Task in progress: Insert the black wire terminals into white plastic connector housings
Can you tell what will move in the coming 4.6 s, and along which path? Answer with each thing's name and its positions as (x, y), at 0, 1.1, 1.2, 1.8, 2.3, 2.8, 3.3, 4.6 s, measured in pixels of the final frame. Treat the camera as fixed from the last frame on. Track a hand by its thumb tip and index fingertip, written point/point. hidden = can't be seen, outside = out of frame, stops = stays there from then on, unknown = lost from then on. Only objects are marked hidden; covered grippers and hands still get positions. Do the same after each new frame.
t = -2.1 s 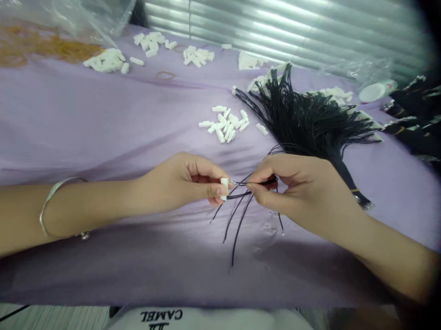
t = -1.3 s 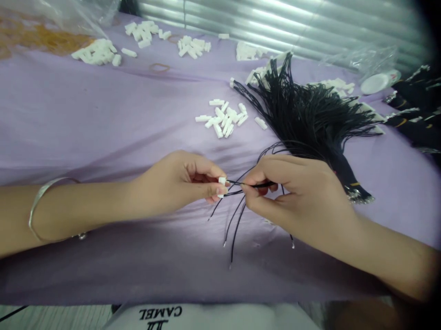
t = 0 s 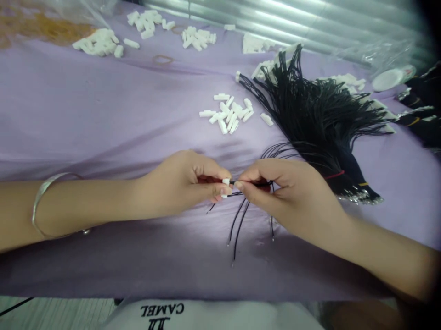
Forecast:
white connector housing: (225, 186) (226, 155) (224, 163) (218, 167) (217, 173) stops
black wire with terminal: (234, 182) (249, 144) (247, 152) (239, 162) (237, 167) (236, 166) (235, 167) (232, 167)
black wire with terminal: (234, 218) (226, 209) (227, 210) (242, 177) (238, 180) (238, 181) (235, 181) (228, 179)
left hand: (232, 191)/(225, 200) (229, 169)/(242, 149) (228, 165)/(236, 157) (232, 180)/(230, 169) (228, 178)/(227, 173) (228, 178)/(228, 174) (228, 177)/(227, 172) (235, 180)/(230, 176)
right hand: (245, 185)/(241, 196) (231, 198)/(230, 200) (235, 200)/(234, 204) (252, 180)/(251, 184) (247, 183)/(249, 189) (250, 184)/(250, 187) (249, 184)/(248, 189) (233, 182)/(234, 191)

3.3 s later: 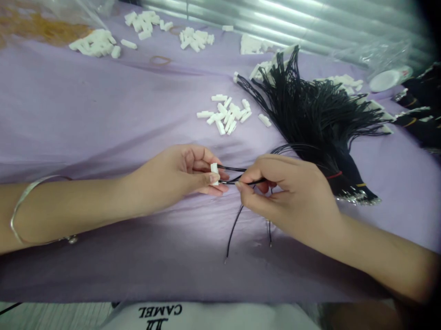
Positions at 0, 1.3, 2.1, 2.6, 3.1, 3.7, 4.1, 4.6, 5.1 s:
white connector housing: (215, 173) (216, 174) (218, 172) (216, 171) (215, 172) (215, 168) (218, 168) (219, 176) (220, 182)
black wire with terminal: (232, 229) (232, 229) (231, 223) (240, 180) (239, 179) hidden hidden hidden hidden
black wire with terminal: (270, 231) (270, 231) (270, 231) (270, 231) (270, 231) (270, 231) (267, 223) (252, 188) (237, 175)
left hand: (226, 179)/(225, 174) (232, 182)/(227, 178) (227, 179)/(228, 171) (225, 180)/(224, 171) (225, 179)/(224, 169) (231, 172)/(222, 163) (228, 172)/(221, 163) (231, 180)/(226, 172) (232, 187)/(226, 181)
right hand: (247, 185)/(245, 191) (231, 184)/(232, 193) (243, 214)/(242, 220) (253, 183)/(252, 190) (251, 183)/(249, 190) (264, 215)/(255, 212) (268, 225)/(270, 226) (264, 192)/(261, 198) (242, 178)/(245, 185)

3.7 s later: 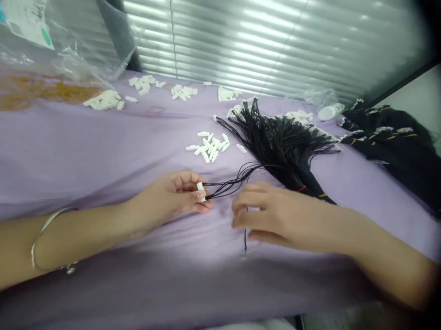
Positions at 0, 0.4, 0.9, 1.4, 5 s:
white connector housing: (201, 192) (203, 192) (205, 198) (206, 203) hidden
black wire with terminal: (245, 237) (247, 235) (229, 206) (219, 196) hidden
black wire bundle (red band): (274, 154) (274, 154) (274, 154) (274, 154) (412, 63)
left hand: (213, 194)/(207, 187) (211, 194)/(206, 187) (214, 201)/(210, 194) (216, 206)/(211, 202) (299, 38)/(302, 91)
right hand: (244, 229)/(237, 227) (247, 237)/(250, 238) (238, 208)/(237, 213) (223, 198)/(226, 204) (432, 72)/(429, 106)

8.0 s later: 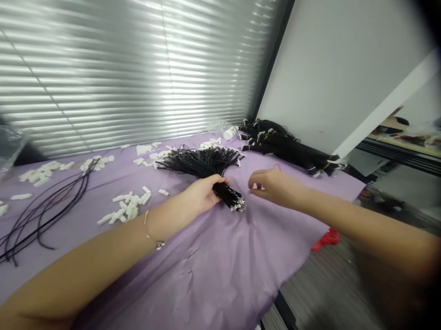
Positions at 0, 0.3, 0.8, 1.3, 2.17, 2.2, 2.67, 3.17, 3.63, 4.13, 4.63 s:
black wire bundle (red band): (210, 178) (208, 179) (215, 185) (211, 182) (207, 194) (207, 194) (207, 194) (207, 194) (207, 194) (210, 185) (226, 178)
black wire bundle (yellow band): (219, 166) (219, 166) (219, 166) (219, 166) (225, 184) (225, 186) (224, 187) (221, 187) (214, 182) (217, 182) (231, 179)
yellow rubber band: hidden hidden hidden hidden hidden hidden (247, 200) (296, 197) (266, 187) (266, 187) hidden
left hand: (223, 178)/(225, 177) (220, 175)/(221, 181) (222, 200)/(216, 201) (223, 224)/(235, 189) (229, 197)/(237, 196) (229, 197)/(236, 196) (231, 196)/(236, 197) (224, 194)/(233, 190) (176, 187)/(179, 191) (200, 177)/(206, 180) (213, 166)/(221, 168)

